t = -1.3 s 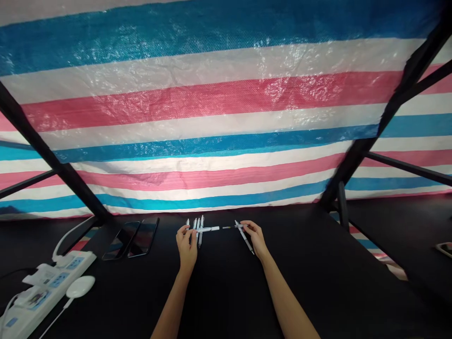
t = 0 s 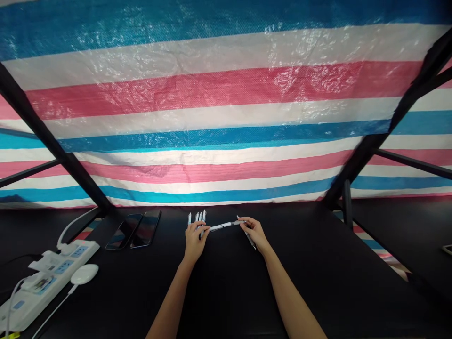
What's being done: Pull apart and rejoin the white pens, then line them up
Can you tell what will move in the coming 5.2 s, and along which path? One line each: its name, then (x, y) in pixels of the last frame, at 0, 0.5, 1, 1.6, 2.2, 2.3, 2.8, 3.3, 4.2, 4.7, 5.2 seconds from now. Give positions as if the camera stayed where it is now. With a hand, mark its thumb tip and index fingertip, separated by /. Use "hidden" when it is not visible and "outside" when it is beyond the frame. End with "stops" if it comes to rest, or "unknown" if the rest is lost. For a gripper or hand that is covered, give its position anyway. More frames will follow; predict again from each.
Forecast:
right hand: (240, 223)/(238, 220) (239, 222)/(237, 220) (237, 224)/(236, 222) (237, 226)/(236, 223) (239, 223)/(239, 228) (239, 222)/(240, 231) (238, 229)/(237, 219) (238, 228)/(236, 222) (236, 227)/(237, 232) stops

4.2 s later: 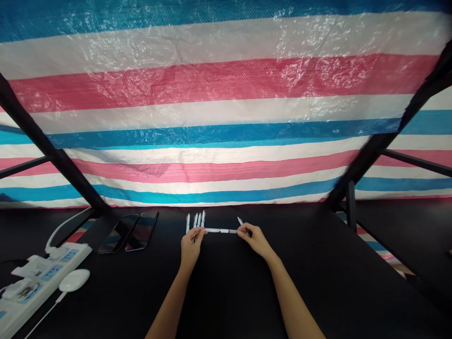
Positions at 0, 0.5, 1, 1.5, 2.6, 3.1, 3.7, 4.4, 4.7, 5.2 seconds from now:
white pen: (222, 231) (222, 231) (221, 231) (221, 231) (217, 236) (211, 238) (211, 238) (209, 241) (207, 240) (200, 234)
left hand: (204, 229)/(205, 229) (204, 229)/(205, 229) (204, 229)/(205, 229) (203, 230)/(203, 229) (215, 222)/(210, 210) (212, 222)/(209, 211) (210, 221)/(206, 209) (211, 223)/(209, 213) (209, 221)/(205, 211) (198, 218)/(188, 208)
right hand: (238, 230)/(238, 235) (238, 228)/(239, 237) (238, 228)/(238, 238) (238, 225)/(243, 243) (258, 214)/(253, 230) stops

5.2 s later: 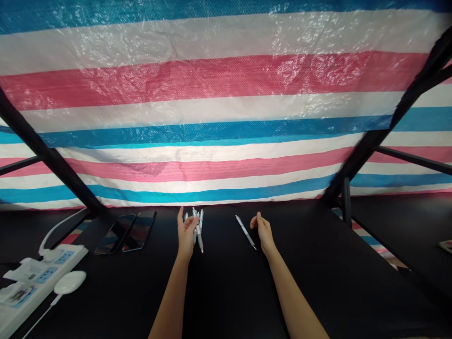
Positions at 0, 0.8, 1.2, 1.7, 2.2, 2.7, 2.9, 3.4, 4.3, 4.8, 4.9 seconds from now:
white pen: (198, 233) (190, 230) stops
white pen: (246, 233) (246, 233) (246, 233) (246, 233) (243, 229) (227, 227) (227, 225) (228, 226) (226, 230) (225, 227) (225, 227)
left hand: (196, 217)/(186, 207) (191, 222)/(192, 221) (189, 225)/(189, 218) (190, 223)/(190, 221) (193, 220)/(193, 214) (218, 228)/(223, 224) (215, 226)/(217, 219) (214, 226)/(215, 225) (212, 223)/(210, 236) (210, 222)/(212, 228) (209, 222)/(212, 228)
right hand: (259, 211)/(252, 225) (259, 211)/(251, 224) (259, 211)/(251, 224) (249, 215)/(248, 227) (242, 227)/(245, 232) (235, 226)/(231, 228) (238, 223)/(236, 231) (240, 222)/(240, 232) (236, 225)/(233, 224) (237, 223)/(235, 234) (236, 226)/(235, 233)

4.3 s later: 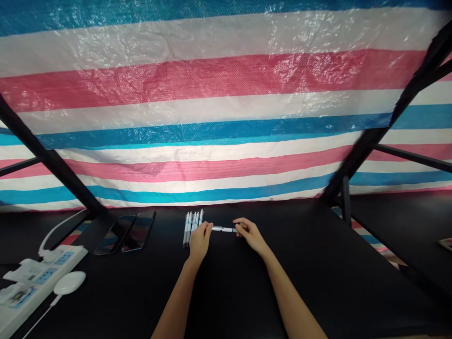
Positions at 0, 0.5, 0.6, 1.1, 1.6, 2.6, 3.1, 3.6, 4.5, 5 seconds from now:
white pen: (225, 230) (223, 226) (223, 226) (224, 227) (216, 227) (211, 224) (218, 224) (224, 225) (225, 226) (228, 224)
left hand: (211, 223)/(208, 235) (208, 221)/(211, 228) (208, 221)/(210, 227) (214, 223)/(215, 222) (207, 218)/(204, 230) (200, 216)/(201, 221) (208, 217)/(209, 221) (214, 221)/(214, 223) (217, 226)/(218, 222) (216, 223)/(215, 216)
right hand: (235, 224)/(232, 223) (236, 222)/(234, 234) (234, 225)/(234, 232) (232, 226)/(229, 229) (233, 231)/(231, 229) (236, 226)/(235, 225) (235, 226)/(233, 225) (234, 226)/(232, 225) (234, 225)/(231, 226) (235, 225)/(234, 223)

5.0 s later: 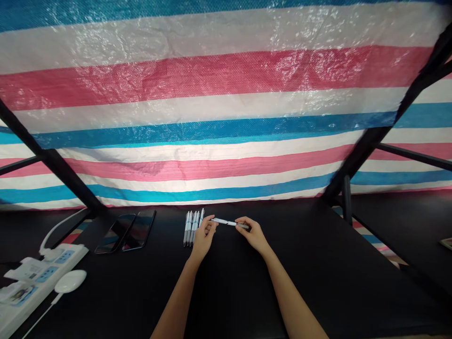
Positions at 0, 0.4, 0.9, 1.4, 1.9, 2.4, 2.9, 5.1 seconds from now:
white pen: (228, 223) (227, 226) (228, 227) (226, 228) (228, 228) (226, 226) (227, 228) (212, 237)
left hand: (216, 223)/(215, 216) (216, 223)/(214, 223) (219, 226)/(218, 221) (213, 221)/(215, 221) (217, 226)/(216, 220) (210, 220)/(214, 218) (214, 223)/(216, 220) (208, 219)/(205, 214)

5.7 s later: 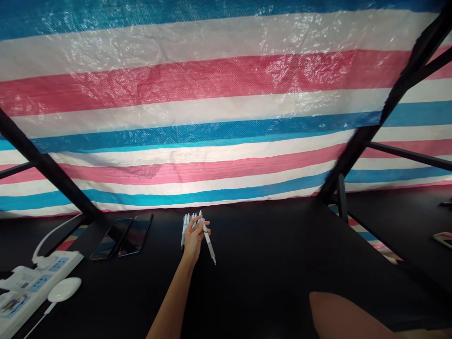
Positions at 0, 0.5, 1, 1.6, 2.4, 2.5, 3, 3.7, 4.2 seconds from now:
white pen: (187, 227) (187, 227) (187, 227) (187, 227) (187, 227) (187, 227) (187, 227) (209, 232) (217, 232)
white pen: (208, 240) (208, 242) (206, 242) (206, 243) (178, 236) (175, 233) (181, 230) (203, 232) (212, 233)
bunch of white pens: (192, 222) (192, 222) (192, 222) (192, 222) (192, 222) (192, 222) (192, 222) (213, 231) (221, 231)
left hand: (204, 221)/(202, 216) (206, 221)/(203, 218) (204, 219)/(203, 216) (204, 220)/(203, 217) (175, 217)/(173, 220) (174, 219)/(171, 219) (184, 226)/(184, 222) (205, 228)/(205, 225) (212, 230)/(212, 227)

